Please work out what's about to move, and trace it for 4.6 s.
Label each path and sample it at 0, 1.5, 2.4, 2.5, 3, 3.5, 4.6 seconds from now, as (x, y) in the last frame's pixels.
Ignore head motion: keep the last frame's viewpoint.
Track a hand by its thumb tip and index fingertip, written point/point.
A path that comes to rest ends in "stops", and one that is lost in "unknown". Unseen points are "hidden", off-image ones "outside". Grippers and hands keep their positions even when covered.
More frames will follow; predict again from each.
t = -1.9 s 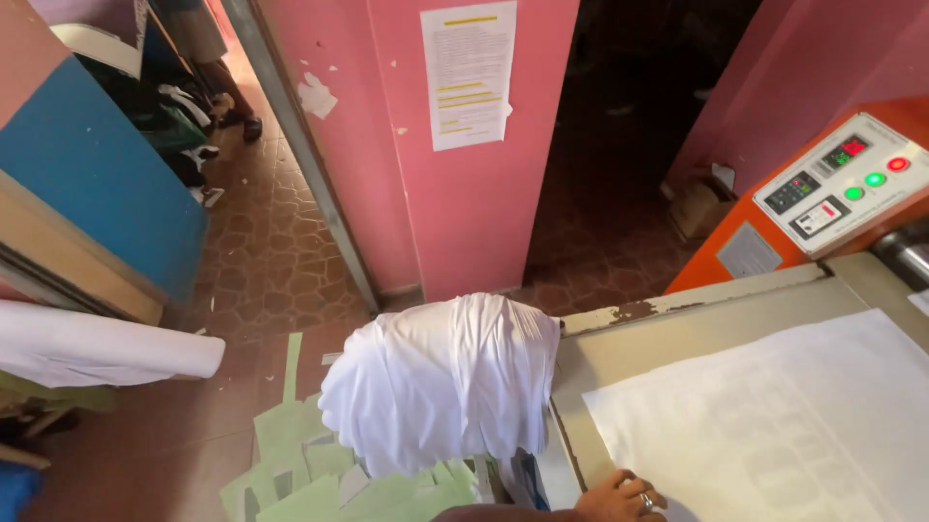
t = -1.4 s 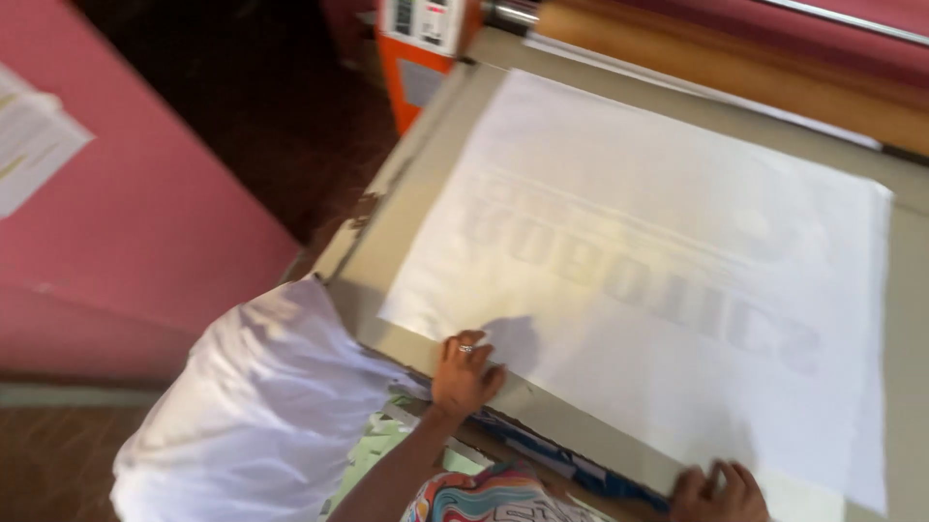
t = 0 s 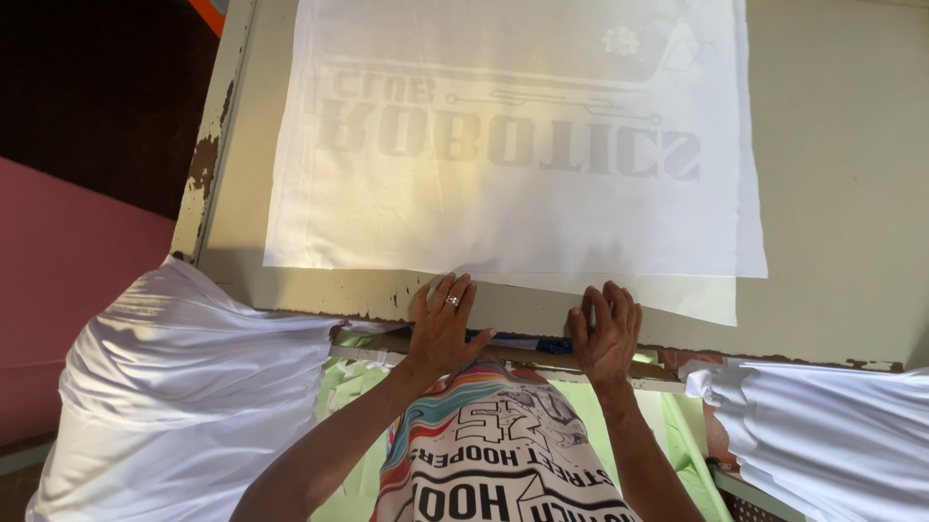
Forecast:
white fabric panel on ROBOTICS CLUB transfer paper: (515, 123) (523, 69) (520, 70) (519, 68) (519, 66) (516, 57) (515, 52)
left hand: (495, 329)/(474, 285) (494, 260)/(474, 227) (488, 254)/(475, 220) (487, 254)/(475, 220) (486, 252)/(475, 219) stops
right hand: (577, 308)/(591, 290) (574, 250)/(587, 235) (576, 246)/(588, 231) (576, 246)/(588, 231) (573, 244)/(588, 229) (569, 242)/(588, 227) (571, 237)/(588, 222)

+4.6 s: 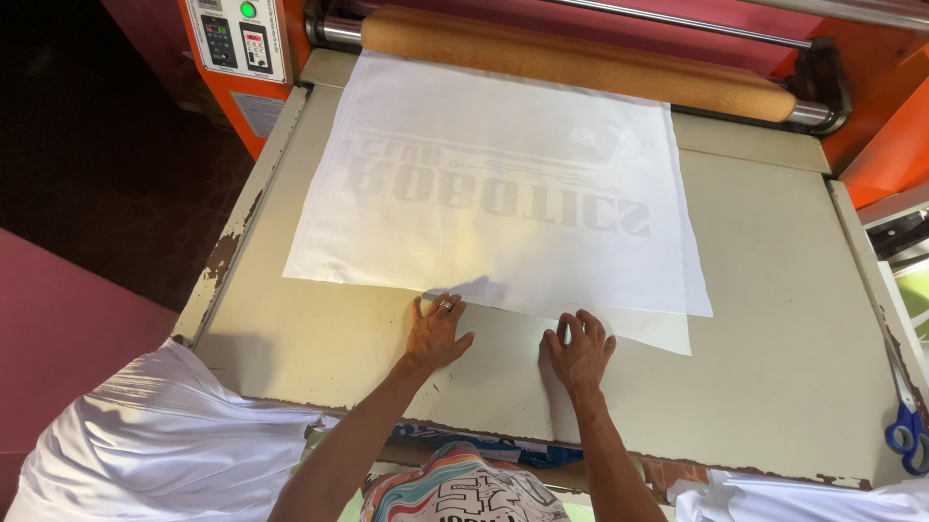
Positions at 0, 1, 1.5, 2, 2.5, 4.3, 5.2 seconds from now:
white fabric panel on ROBOTICS CLUB transfer paper: (502, 178) (501, 179) (517, 191) stops
left hand: (472, 337)/(464, 305) (472, 332)/(464, 303) (478, 343)/(467, 317) (471, 334)/(460, 315) (467, 326)/(457, 302) (657, 474)/(633, 414) (848, 443)/(820, 395)
right hand: (549, 331)/(564, 319) (550, 325)/(563, 314) (550, 322)/(564, 312) (546, 340)/(565, 322) (534, 342)/(552, 328) outside outside

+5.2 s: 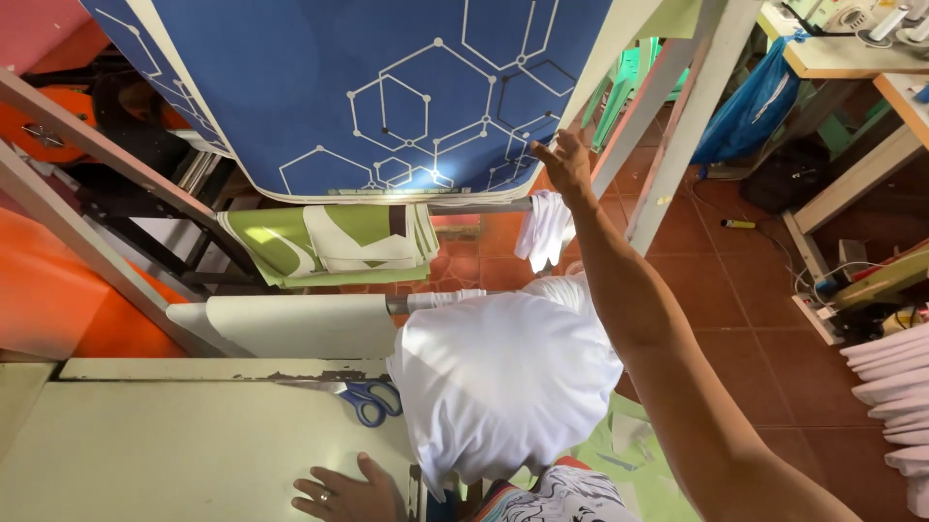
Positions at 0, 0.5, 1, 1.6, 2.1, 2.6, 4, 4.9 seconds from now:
blue hexagon-print transfer sheet: (370, 65) (378, 42) (376, 26) (437, 108) (400, 454) outside outside outside
right hand: (531, 141)/(559, 128) (536, 176)/(553, 187) (531, 250)/(534, 267) (621, 369)/(623, 372) (568, 452)/(545, 440) (443, 452)/(438, 453) outside outside

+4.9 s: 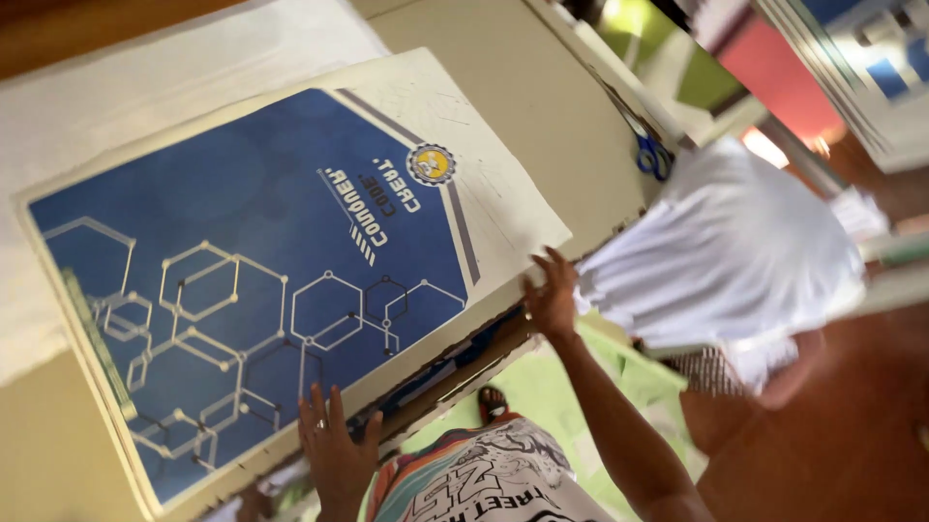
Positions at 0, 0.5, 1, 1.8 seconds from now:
plain white fabric piece: (733, 246) (733, 246) (778, 300) (848, 294)
left hand: (379, 416)/(334, 386) (388, 378)/(339, 361) (384, 436)/(328, 416) (302, 432)/(234, 450)
right hand: (525, 278)/(533, 255) (791, 241)/(808, 235) (815, 191)/(795, 195) (780, 265)/(795, 246)

